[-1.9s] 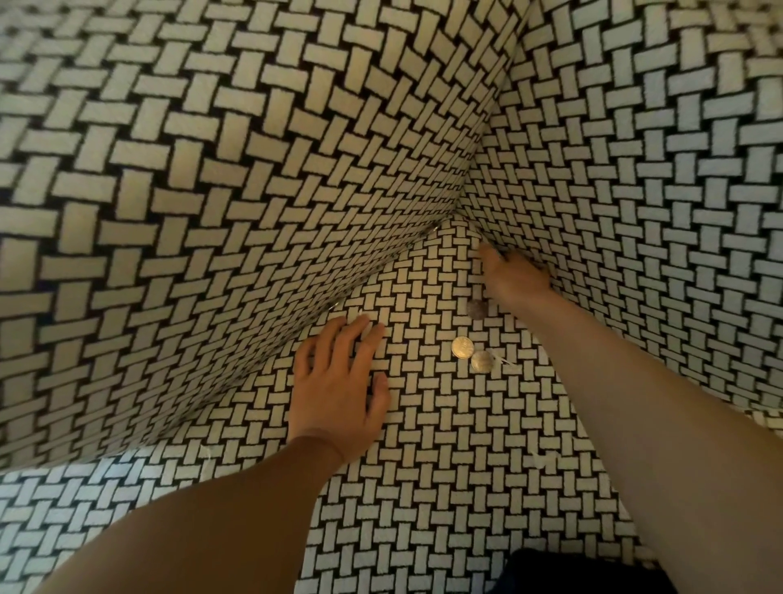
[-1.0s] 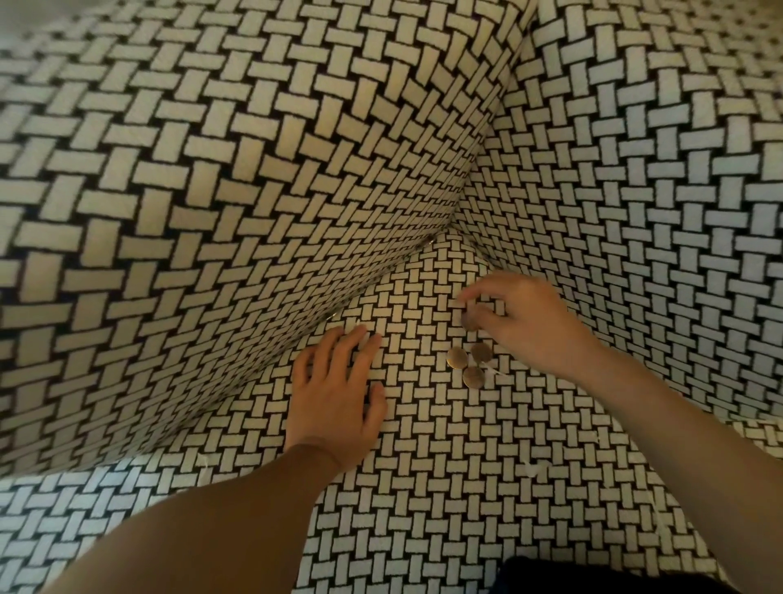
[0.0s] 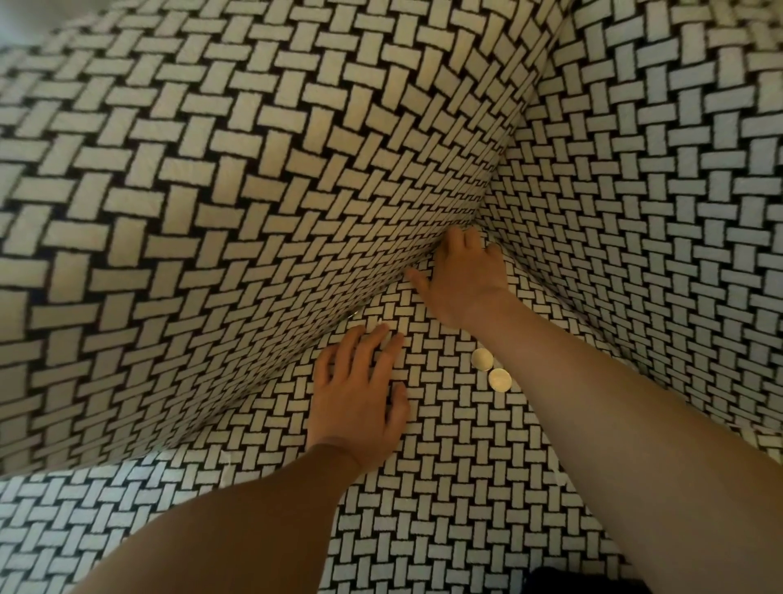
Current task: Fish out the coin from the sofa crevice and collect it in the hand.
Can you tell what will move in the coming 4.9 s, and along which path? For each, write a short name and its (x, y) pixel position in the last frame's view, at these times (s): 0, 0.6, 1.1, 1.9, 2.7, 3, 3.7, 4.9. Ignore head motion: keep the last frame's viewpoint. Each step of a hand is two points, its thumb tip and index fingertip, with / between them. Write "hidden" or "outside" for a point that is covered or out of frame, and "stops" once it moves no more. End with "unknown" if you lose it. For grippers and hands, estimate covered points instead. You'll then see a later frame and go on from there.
silver coin: hidden hidden hidden hidden hidden (437, 342) (452, 362) (452, 362)
right hand: (407, 266)/(441, 237) (442, 358)/(455, 335) (423, 275)/(451, 225) (399, 272)/(434, 240) (431, 315)/(436, 317) (438, 331)/(431, 331) (394, 274)/(414, 251) (397, 319)/(362, 303)

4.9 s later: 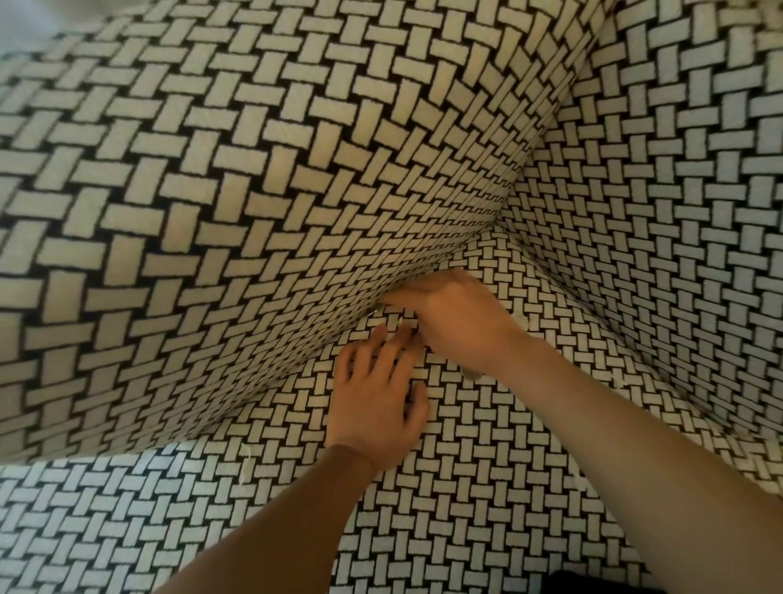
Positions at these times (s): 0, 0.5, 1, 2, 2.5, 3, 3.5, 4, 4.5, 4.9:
silver coin: (520, 382) (520, 382) (520, 382) (520, 382) (520, 382) (520, 382) (520, 382) (512, 367) (551, 374) (592, 381)
right hand: (418, 317)/(383, 300) (442, 327)/(405, 297) (488, 379)/(463, 367) (549, 310)/(577, 306) (590, 360)/(621, 333) (580, 348)/(611, 322) (514, 390)/(520, 349) (506, 370)/(510, 359) (500, 369)/(500, 353) (579, 388)/(567, 367)

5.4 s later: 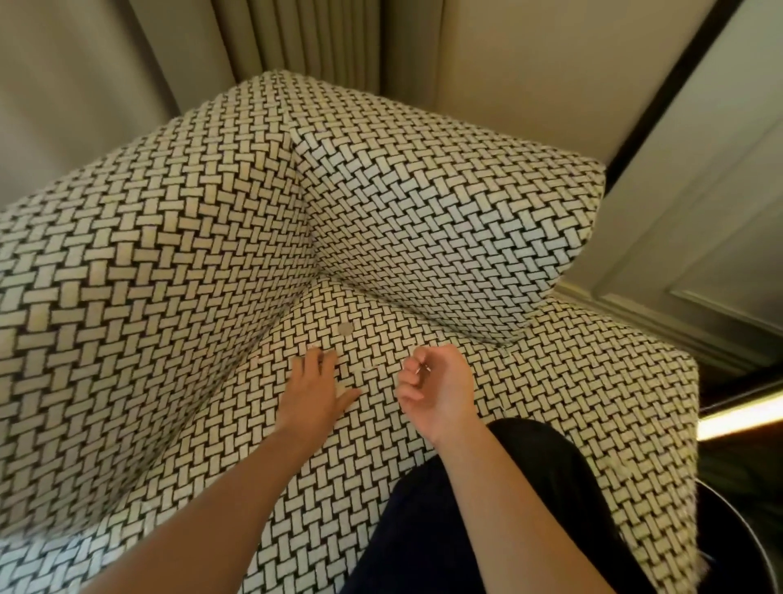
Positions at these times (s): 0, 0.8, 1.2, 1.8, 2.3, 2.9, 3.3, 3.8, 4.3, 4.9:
silver coin: (345, 328) (345, 328) (345, 328) (345, 328) (345, 328) (345, 326) (350, 336) (443, 173) hidden hidden
silver coin: (323, 391) (323, 391) (323, 391) (316, 409) (372, 383) hidden hidden hidden hidden hidden
bunch of silver coins: (423, 369) (415, 384) (413, 385) (410, 385) (408, 393) (414, 380) (422, 374) (577, 201) (575, 138) (536, 146)
left hand: (360, 381)/(333, 343) (326, 351)/(329, 375) (414, 355)/(423, 346) (332, 406)/(319, 390) (381, 367)/(378, 363) (348, 322)/(347, 318) (348, 336)/(342, 330) (448, 170)/(451, 155) (535, 121)/(514, 114) (536, 153)/(520, 110)
right hand: (416, 352)/(419, 357) (409, 350)/(389, 350) (405, 354)/(377, 348) (405, 355)/(379, 348) (404, 366)/(376, 363) (416, 353)/(389, 341) (431, 350)/(400, 338) (602, 173)/(546, 168) (617, 95)/(544, 105) (575, 85)/(529, 89)

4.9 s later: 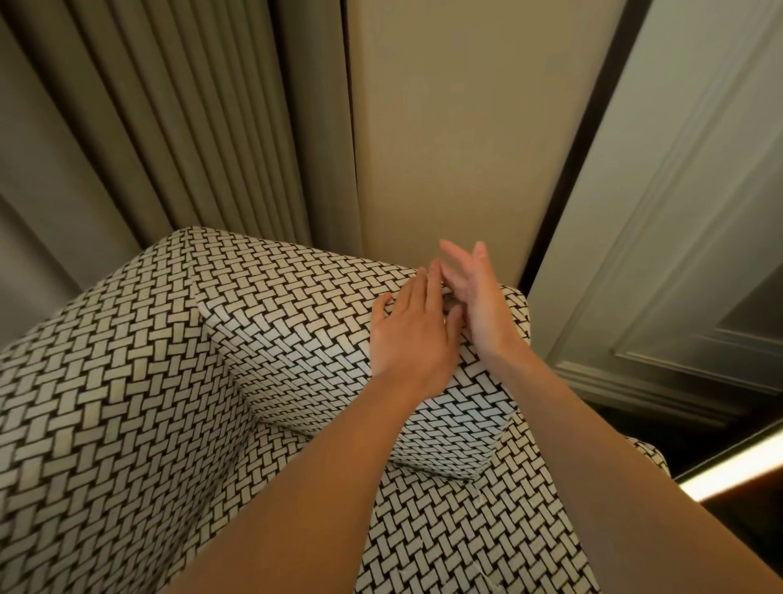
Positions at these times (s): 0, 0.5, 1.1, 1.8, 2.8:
left hand: (457, 302)/(434, 258) (452, 282)/(449, 268) (454, 281)/(452, 270) (448, 285)/(445, 274) (447, 256)/(446, 277)
right hand: (477, 245)/(437, 240) (508, 245)/(467, 237) (514, 246)/(472, 244) (442, 215)/(422, 212) (498, 269)/(465, 276)

